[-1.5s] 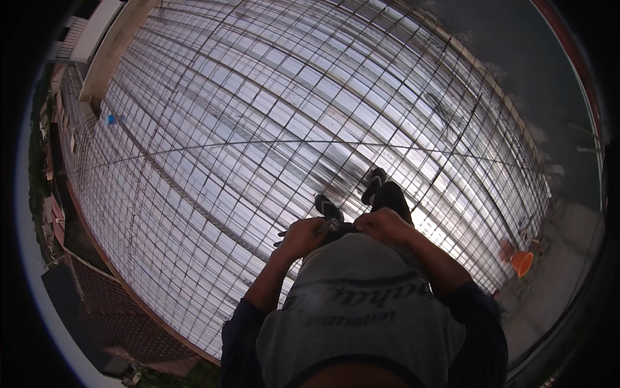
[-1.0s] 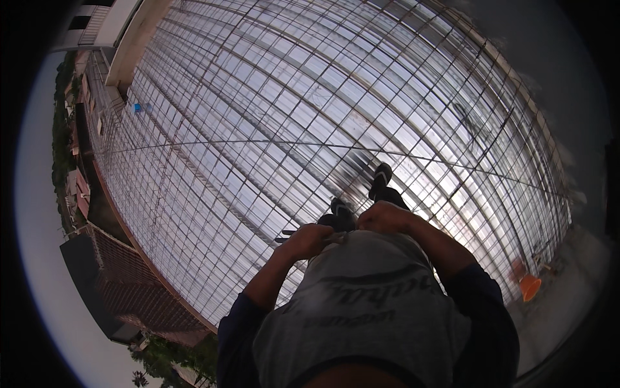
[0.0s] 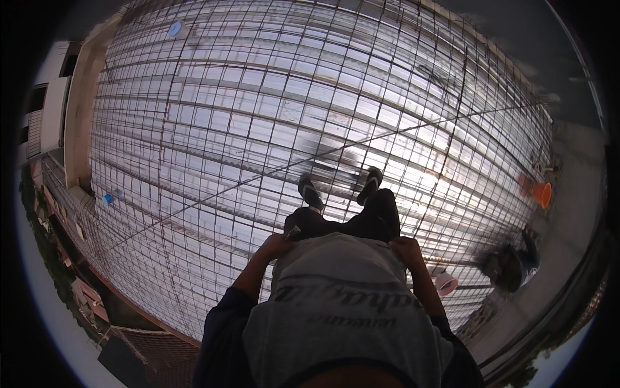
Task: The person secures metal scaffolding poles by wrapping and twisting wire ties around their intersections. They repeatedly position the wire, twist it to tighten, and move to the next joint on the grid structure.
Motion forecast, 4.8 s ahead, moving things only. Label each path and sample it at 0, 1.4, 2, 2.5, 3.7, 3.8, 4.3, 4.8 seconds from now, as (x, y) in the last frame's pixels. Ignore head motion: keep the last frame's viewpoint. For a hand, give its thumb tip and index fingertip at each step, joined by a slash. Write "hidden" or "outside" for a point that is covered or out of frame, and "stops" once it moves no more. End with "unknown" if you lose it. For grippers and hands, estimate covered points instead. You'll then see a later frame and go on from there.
metal pincers with black and orange handles: (289, 236) (268, 226) (296, 145) (303, 139) stops
thin tie wire strands: hidden (393, 264) (350, 174) (331, 167) (317, 165) stops
left hand: (295, 247)/(289, 243) (272, 236)/(266, 231) (299, 151)/(295, 142) (306, 140)/(300, 132) (314, 164)/(312, 165) stops
right hand: (389, 247)/(392, 244) (394, 268)/(389, 269) (348, 176)/(348, 175) (332, 171)/(330, 169) (321, 172)/(318, 170) (319, 171)/(317, 169) (317, 171)/(315, 169) (314, 166)/(313, 166)

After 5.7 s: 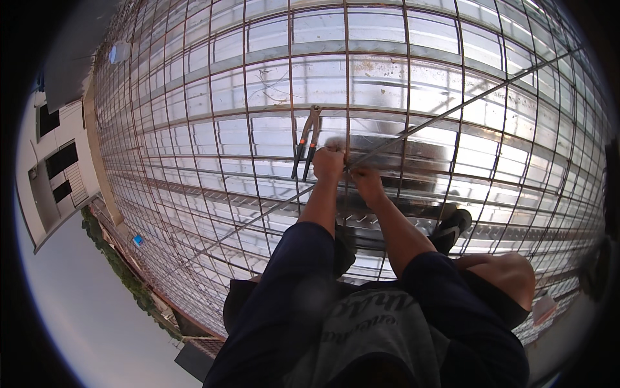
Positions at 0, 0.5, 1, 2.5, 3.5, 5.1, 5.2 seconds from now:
metal pincers with black and orange handles: (309, 139) (309, 139) (309, 139) (310, 132) (397, 154) (363, 207) (365, 206)
thin tie wire strands: (346, 165) (346, 168) (357, 170) (348, 168) hidden hidden hidden
left hand: (344, 152)/(331, 154) (344, 162)/(341, 159) (337, 177)/(349, 163) (317, 140)/(304, 130) (389, 171)/(386, 176) (366, 194)/(372, 184) (370, 194)/(375, 184)
right hand: (354, 175)/(351, 173) (353, 175)/(353, 181) (360, 180)/(362, 186) (342, 183)/(346, 171) (418, 167)/(406, 152) (364, 211)/(365, 212) (364, 212)/(365, 213)

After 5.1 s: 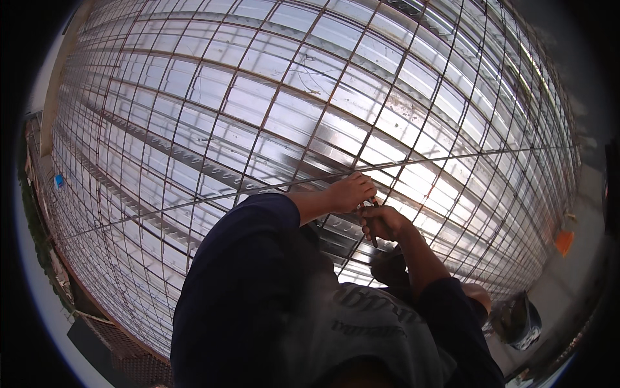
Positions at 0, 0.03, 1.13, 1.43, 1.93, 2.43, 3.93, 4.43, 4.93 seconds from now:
metal pincers with black and orange handles: (367, 209) (368, 209) (388, 193) (388, 188) (377, 202) (396, 187) (381, 203) (389, 197) (385, 203)
left hand: (364, 200)/(374, 192) (366, 201)/(375, 194) (387, 195)/(390, 189) (378, 193)/(390, 185) (376, 198)/(379, 193) (387, 187)/(389, 185) (383, 204)/(386, 194) (387, 199)/(394, 192) (383, 205)/(389, 201)
right hand: (365, 213)/(361, 215) (365, 213)/(362, 216) (393, 200)/(400, 195) (397, 200)/(401, 198) (373, 206)/(385, 220) (404, 192)/(408, 189) (380, 211)/(386, 222) (395, 211)/(400, 205) (387, 221)/(399, 210)

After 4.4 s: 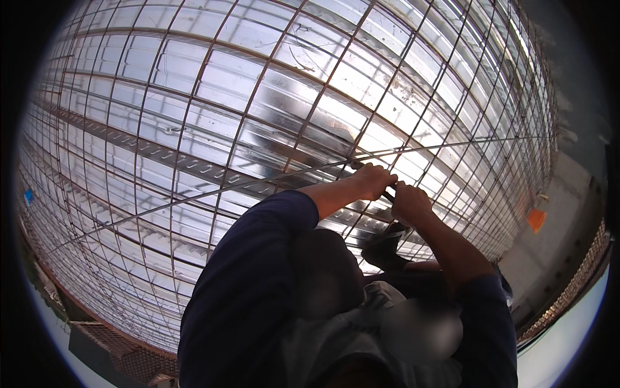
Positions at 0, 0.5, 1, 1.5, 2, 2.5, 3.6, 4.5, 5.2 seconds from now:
metal pincers with black and orange handles: (387, 189) (382, 194) (377, 197) (376, 199) (375, 197) (363, 199) (342, 198) (321, 198) (306, 118)
left hand: (384, 190)/(391, 182) (379, 195)/(385, 192) (379, 202)/(385, 196) (377, 203)/(384, 193) (378, 199)/(384, 192) (364, 194)/(370, 193) (348, 189)/(345, 192) (329, 197)/(328, 196) (307, 106)/(298, 103)
right hand: (394, 205)/(399, 198) (386, 215)/(398, 203) (387, 219)/(386, 217) (386, 219)/(381, 218) (382, 227)/(376, 224) (363, 221)/(367, 214) (353, 216)/(348, 204) (354, 187)/(357, 184) (401, 159)/(392, 162)

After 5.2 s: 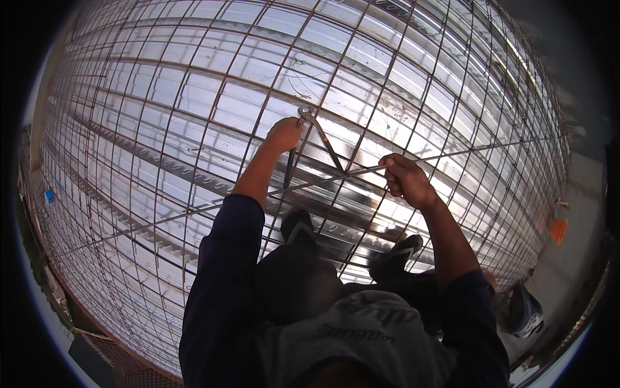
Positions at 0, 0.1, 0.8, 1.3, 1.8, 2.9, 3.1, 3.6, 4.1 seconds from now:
thin tie wire strands: (382, 161) (386, 151) (396, 92) (477, 117) (479, 120) (479, 134) (474, 133) (449, 108) (462, 112)
left hand: (305, 125)/(299, 124) (319, 127)/(312, 121) (400, 81)/(401, 94) (472, 119)/(459, 130) (481, 113)/(472, 129) (486, 115)/(478, 134) (485, 108)/(478, 125) (473, 52)/(471, 65) (482, 48)/(482, 63)
right hand: (388, 162)/(381, 167) (394, 152)/(385, 156) (409, 127)/(398, 110) (500, 112)/(494, 90) (497, 116)/(490, 91) (488, 138)/(488, 104) (483, 137)/(482, 98) (445, 128)/(430, 118) (459, 136)/(446, 122)

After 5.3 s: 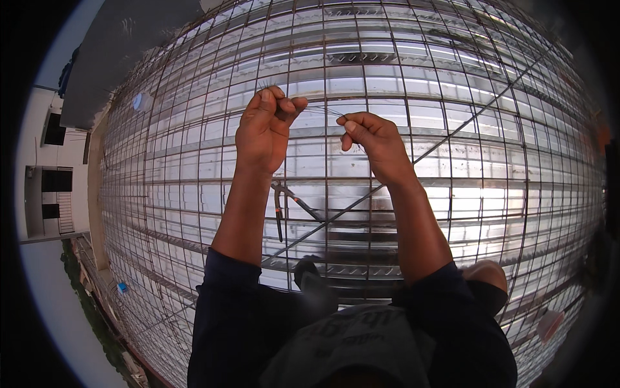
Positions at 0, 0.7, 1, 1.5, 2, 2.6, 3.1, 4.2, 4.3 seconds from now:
thin tie wire strands: (315, 110) (297, 154) (299, 131) (289, 137) (264, 165) (254, 231) (276, 221) (328, 232) (361, 274)
left hand: (266, 93)/(282, 96) (274, 101)/(289, 106) (288, 103)/(300, 106) (268, 114)/(277, 128) (245, 143)/(249, 153) (228, 218)/(240, 221) (271, 222)/(275, 219) (313, 240)/(314, 247) (347, 280)/(347, 285)
right hand: (341, 132)/(334, 138) (314, 176)/(309, 185) (309, 158)/(312, 145) (301, 149)/(307, 150) (271, 180)/(276, 180) (270, 233)/(276, 238) (278, 221)/(279, 218) (344, 234)/(348, 238) (381, 285)/(384, 283)

